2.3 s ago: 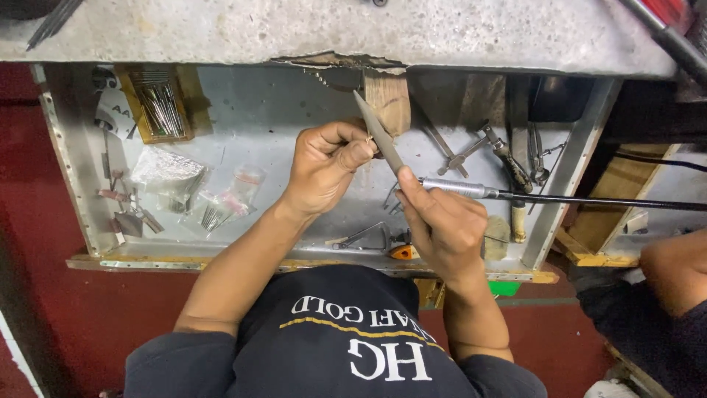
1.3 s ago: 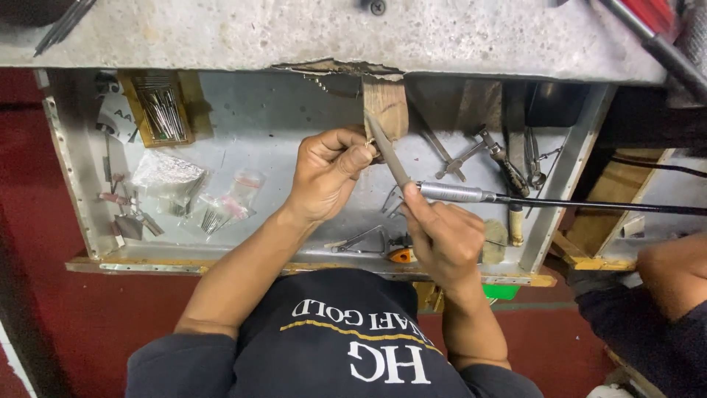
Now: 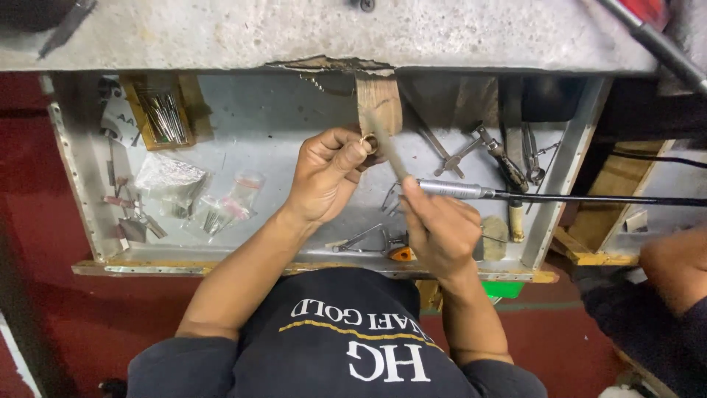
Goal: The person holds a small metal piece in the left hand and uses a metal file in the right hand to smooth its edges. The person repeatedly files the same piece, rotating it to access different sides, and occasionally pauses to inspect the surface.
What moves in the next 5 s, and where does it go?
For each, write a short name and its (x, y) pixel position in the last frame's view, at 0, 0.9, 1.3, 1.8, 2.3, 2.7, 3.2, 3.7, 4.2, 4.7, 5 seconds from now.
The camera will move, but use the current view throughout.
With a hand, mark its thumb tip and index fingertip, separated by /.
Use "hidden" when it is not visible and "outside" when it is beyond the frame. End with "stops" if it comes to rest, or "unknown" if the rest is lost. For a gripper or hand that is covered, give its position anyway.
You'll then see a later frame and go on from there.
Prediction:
pointed metal hand file: (388, 149) (406, 160) (424, 169) (439, 205) (445, 230) (452, 244) (475, 239) (469, 234) (466, 235) (476, 232) (472, 221)
small metal ring: (369, 144) (379, 221) (381, 223) (387, 238) (389, 245) (395, 241) (395, 252) (396, 252) (397, 254) (393, 247) (387, 242)
left hand: (363, 145)/(369, 148) (386, 231)/(344, 192) (380, 231)/(381, 221) (379, 232)/(377, 194) (374, 222)/(369, 186) (386, 249)/(390, 243) (386, 251)/(383, 242) (384, 249)/(383, 249) (388, 253)/(382, 253) (382, 242)/(379, 242) (390, 251)/(386, 249)
right hand: (409, 198)/(405, 180) (413, 205)/(416, 186) (416, 214)/(438, 182) (381, 245)/(389, 213) (382, 250)/(389, 227) (386, 245)/(399, 228) (404, 250)/(411, 241) (403, 245)/(407, 238) (401, 243)/(404, 236) (402, 246)/(408, 239) (403, 239)/(409, 230)

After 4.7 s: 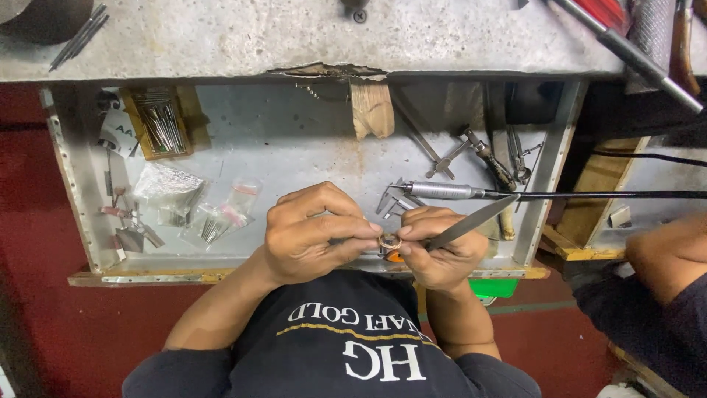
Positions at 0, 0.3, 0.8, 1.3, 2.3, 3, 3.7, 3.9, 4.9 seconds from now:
pointed metal hand file: (467, 224) (463, 214) (466, 201) (467, 201) (457, 213) (457, 232) (467, 219) (462, 224) (384, 173)
small metal ring: (389, 241) (383, 236) (373, 226) (372, 227) (378, 235) (383, 238) (384, 233) (384, 227) (362, 143)
left hand: (378, 235)/(375, 235) (385, 242)/(382, 240) (375, 229)/(343, 206) (371, 227)/(339, 200) (381, 238)/(347, 198) (377, 238)/(377, 244) (378, 235)/(378, 238) (384, 240)/(383, 222) (361, 140)/(357, 140)
right hand: (397, 241)/(402, 234) (398, 234)/(403, 225) (405, 223)/(408, 209) (404, 223)/(408, 209) (380, 254)/(395, 221) (385, 245)/(385, 234) (391, 236)/(398, 216) (388, 223)/(393, 210) (405, 225)/(402, 215)

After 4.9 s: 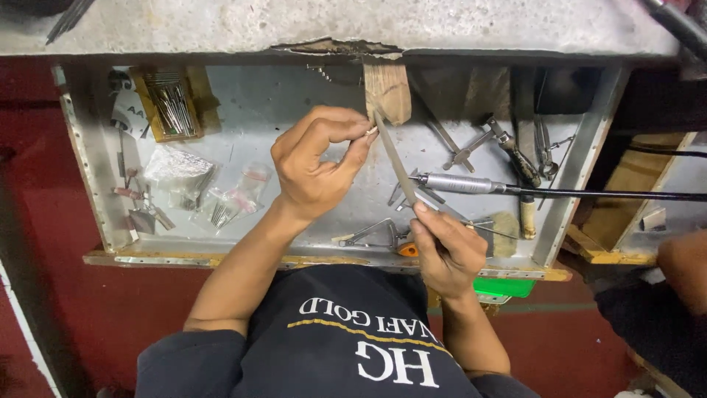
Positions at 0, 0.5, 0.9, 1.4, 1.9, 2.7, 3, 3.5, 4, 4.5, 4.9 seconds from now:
pointed metal hand file: (397, 164) (381, 136) (379, 132) (387, 145) (395, 161) (381, 139) (393, 160) (376, 133) (392, 154) (384, 144) (379, 132)
right hand: (416, 220)/(413, 209) (403, 197)/(399, 188) (406, 194)/(398, 186) (409, 204)/(404, 194) (412, 214)/(409, 208) (407, 203)/(400, 192) (410, 215)/(407, 205) (404, 195)/(395, 184) (414, 212)/(410, 201) (406, 202)/(399, 192) (402, 194)/(393, 181)

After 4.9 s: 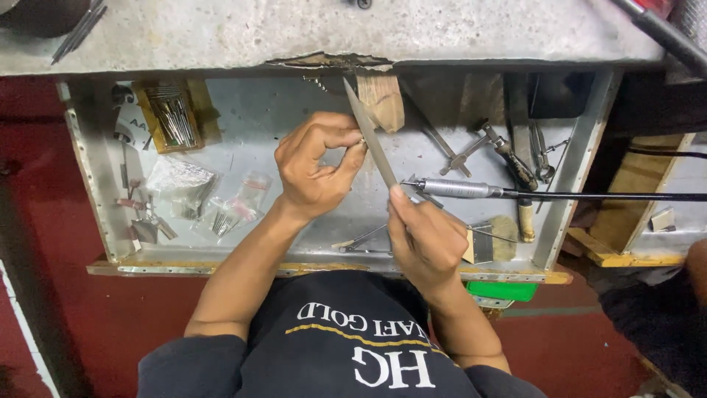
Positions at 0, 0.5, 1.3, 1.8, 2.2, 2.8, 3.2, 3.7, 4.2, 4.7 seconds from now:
pointed metal hand file: (372, 139) (380, 150) (385, 166) (375, 149) (369, 139) (382, 159) (377, 153) (374, 150) (387, 162) (371, 138)
right hand: (397, 199)/(388, 187) (401, 205)/(396, 193) (405, 221)/(403, 207) (398, 205)/(392, 194) (396, 198)/(389, 185) (404, 213)/(398, 202) (400, 208)/(393, 197) (401, 204)/(395, 190) (410, 214)/(401, 203) (402, 199)/(392, 186)

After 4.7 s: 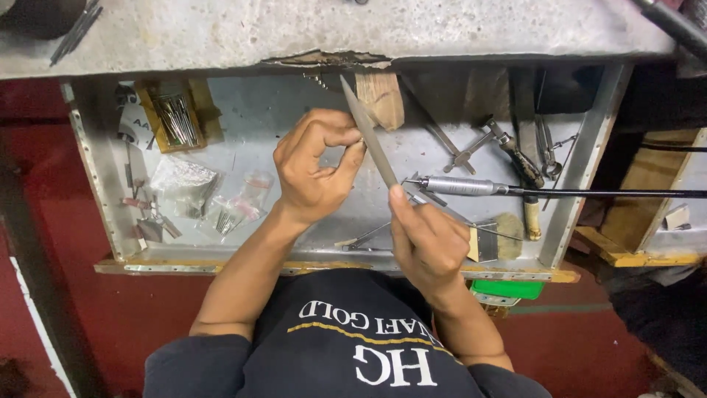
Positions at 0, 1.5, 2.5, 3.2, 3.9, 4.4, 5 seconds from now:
pointed metal hand file: (370, 138) (386, 167) (383, 161) (387, 157) (389, 166) (369, 144) (385, 161)
right hand: (402, 199)/(391, 186) (406, 220)/(404, 209) (407, 214)/(399, 199) (411, 214)/(405, 198) (411, 222)/(406, 210) (404, 202)/(392, 192) (409, 218)/(404, 207)

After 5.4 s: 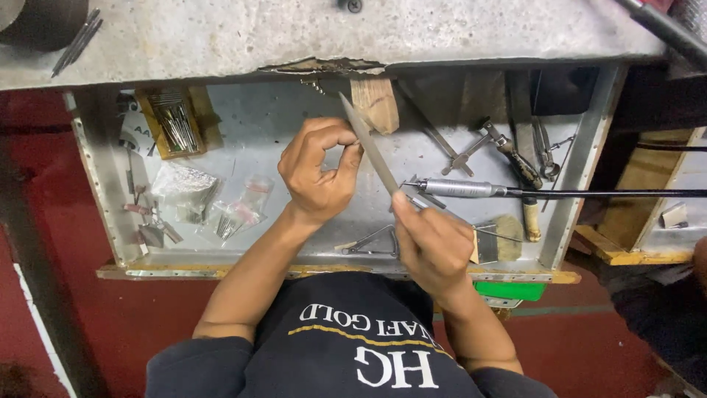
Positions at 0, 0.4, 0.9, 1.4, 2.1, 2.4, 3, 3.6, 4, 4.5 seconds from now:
pointed metal hand file: (371, 149) (366, 143) (388, 170) (371, 147) (368, 146) (371, 149) (390, 167) (377, 156) (388, 170) (366, 144)
right hand: (405, 206)/(393, 194) (405, 200)/(391, 188) (411, 220)/(407, 210) (405, 202)/(393, 192) (410, 203)/(395, 193) (409, 203)/(395, 190) (421, 218)/(408, 205) (411, 208)/(401, 198) (417, 221)/(409, 211) (404, 201)/(390, 190)

